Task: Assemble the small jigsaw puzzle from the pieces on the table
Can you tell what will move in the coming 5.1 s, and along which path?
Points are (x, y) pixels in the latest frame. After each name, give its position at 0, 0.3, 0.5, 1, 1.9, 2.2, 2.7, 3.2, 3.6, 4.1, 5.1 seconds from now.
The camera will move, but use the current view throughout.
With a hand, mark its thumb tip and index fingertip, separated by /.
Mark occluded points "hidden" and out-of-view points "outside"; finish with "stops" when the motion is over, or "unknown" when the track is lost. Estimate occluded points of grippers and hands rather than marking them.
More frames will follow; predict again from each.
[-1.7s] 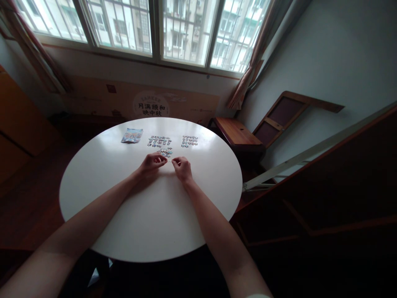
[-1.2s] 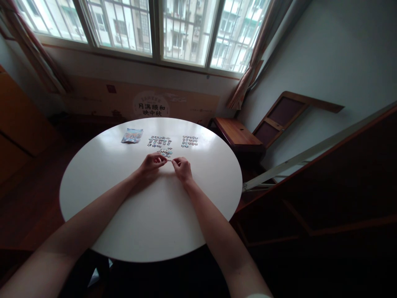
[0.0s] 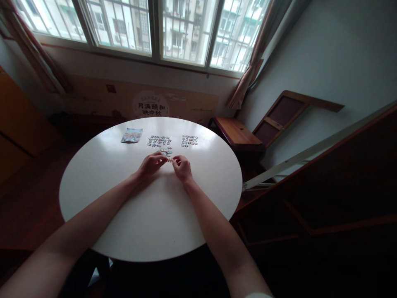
small jigsaw puzzle piece: (170, 160) (170, 160) (172, 159) (192, 157) (191, 147) stops
right hand: (173, 160)/(172, 160) (172, 161)/(171, 162) (175, 159)/(173, 160) (194, 158)/(195, 160) (187, 152)/(188, 149) (187, 150)/(190, 145) (169, 155)/(169, 151) (170, 159)/(170, 149) (173, 159)/(173, 157) (172, 161)/(174, 161) (167, 156)/(170, 153)

